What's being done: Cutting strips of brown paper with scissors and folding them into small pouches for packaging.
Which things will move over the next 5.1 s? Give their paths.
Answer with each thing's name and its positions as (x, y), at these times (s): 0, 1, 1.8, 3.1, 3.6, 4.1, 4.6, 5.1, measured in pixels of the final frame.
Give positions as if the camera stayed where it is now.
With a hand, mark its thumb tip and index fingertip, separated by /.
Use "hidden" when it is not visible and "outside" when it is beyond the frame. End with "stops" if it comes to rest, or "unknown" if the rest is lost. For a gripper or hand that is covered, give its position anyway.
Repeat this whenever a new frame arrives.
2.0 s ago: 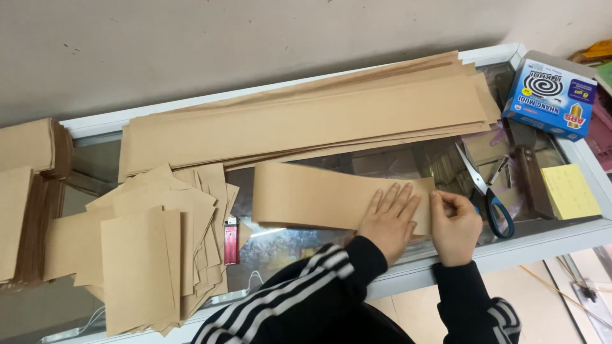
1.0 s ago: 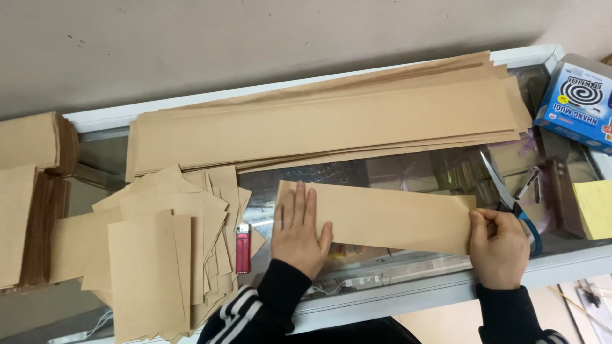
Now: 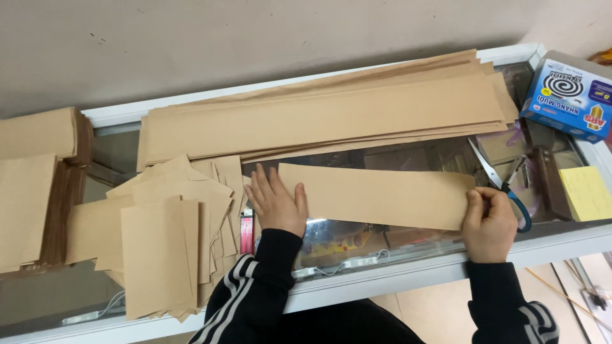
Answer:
brown paper strip: (375, 196) (349, 216) (366, 213) (324, 194) (441, 204) (310, 224) (310, 203) (310, 192)
left hand: (298, 185)/(271, 169) (321, 211)/(324, 210) (306, 218)/(306, 216) (199, 205)/(209, 210) (340, 272)/(327, 219) (375, 306)/(383, 253) (305, 236)/(334, 215) (310, 219)/(311, 224)
right hand: (475, 192)/(478, 192) (351, 197)/(344, 191) (384, 180)/(380, 183) (453, 202)/(444, 199) (515, 206)/(466, 171) (367, 184)/(316, 185) (495, 152)/(458, 132) (562, 166)/(518, 145)

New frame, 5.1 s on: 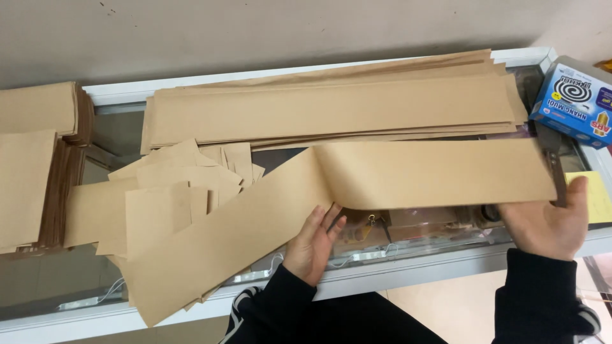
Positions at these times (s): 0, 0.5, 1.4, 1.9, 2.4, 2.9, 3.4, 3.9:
brown paper strip: (320, 182) (310, 193) (312, 206) (304, 213) stops
blue and black scissors: (503, 186) (501, 185) (428, 278) (364, 264) (356, 259) stops
left hand: (318, 209)/(319, 214) (323, 207)/(334, 214) (334, 220)/(331, 219) (344, 224)/(339, 217) (327, 223)/(333, 209) (351, 228)/(347, 212) stops
right hand: (574, 167)/(531, 145) (478, 206)/(479, 194) (443, 313)/(423, 284) (390, 291)/(367, 274) (385, 283)/(364, 267) (388, 282)/(368, 266) (387, 282)/(365, 267) (383, 284)/(365, 268)

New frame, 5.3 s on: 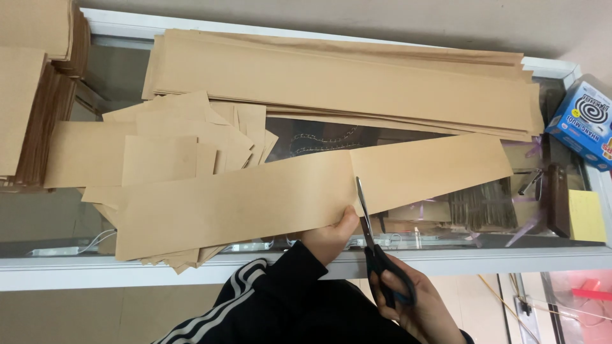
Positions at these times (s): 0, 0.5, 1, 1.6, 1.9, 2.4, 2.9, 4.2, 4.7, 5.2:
brown paper strip: (311, 191) (312, 194) (308, 193) (302, 193) (292, 193) (237, 197) (235, 196) (250, 204) (329, 232) (426, 267)
blue and black scissors: (369, 241) (366, 229) (365, 219) (364, 218) (363, 218) (363, 214) (362, 214) (455, 185) (463, 187) (463, 187)
left hand: (353, 208)/(345, 200) (338, 211)/(339, 200) (339, 211)/(340, 200) (346, 211)/(340, 205) (337, 217)/(338, 217) (328, 218)/(334, 219) (336, 221)/(341, 222) (344, 232)/(342, 224) unknown
right hand: (384, 277)/(371, 255) (384, 257)/(365, 241) (385, 246)/(365, 232) (378, 250)/(365, 237) (376, 251)/(363, 236) (378, 241)/(361, 231) (375, 243)/(363, 235) (438, 219)/(456, 194) (461, 246)/(473, 212) (484, 305)/(458, 279)

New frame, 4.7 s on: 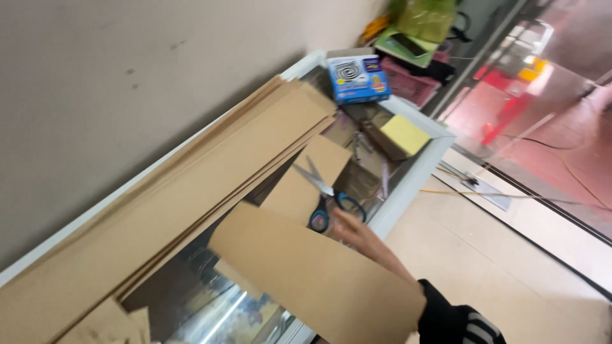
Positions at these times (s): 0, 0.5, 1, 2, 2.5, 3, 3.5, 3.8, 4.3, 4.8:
brown paper strip: (265, 335) (347, 289) (292, 259) (249, 290) (267, 288) (274, 292) (287, 293) (288, 296) (288, 304) (293, 304)
right hand: (346, 257)/(336, 220) (386, 294)/(364, 283) (333, 290)/(328, 285) (278, 304)/(270, 263) (264, 244)/(261, 247) (275, 247)/(280, 255) (291, 248)/(299, 258) (295, 247)/(295, 257) (300, 240)/(293, 244) (301, 240)/(300, 249)

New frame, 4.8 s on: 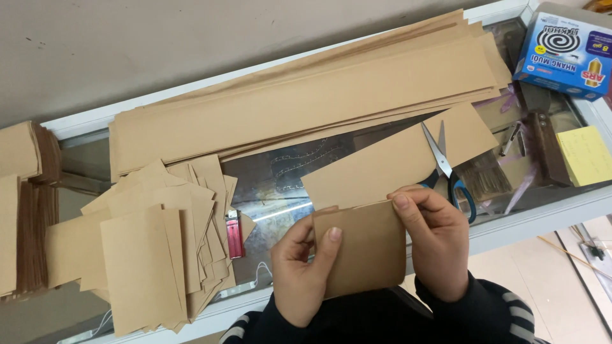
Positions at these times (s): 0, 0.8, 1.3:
brown paper strip: (361, 248) (373, 270) (415, 196)
left hand: (334, 230)/(337, 220) (357, 244)/(365, 236) (308, 226)/(314, 221)
right hand: (400, 198)/(393, 206) (367, 225)/(370, 223) (494, 138)/(494, 146)

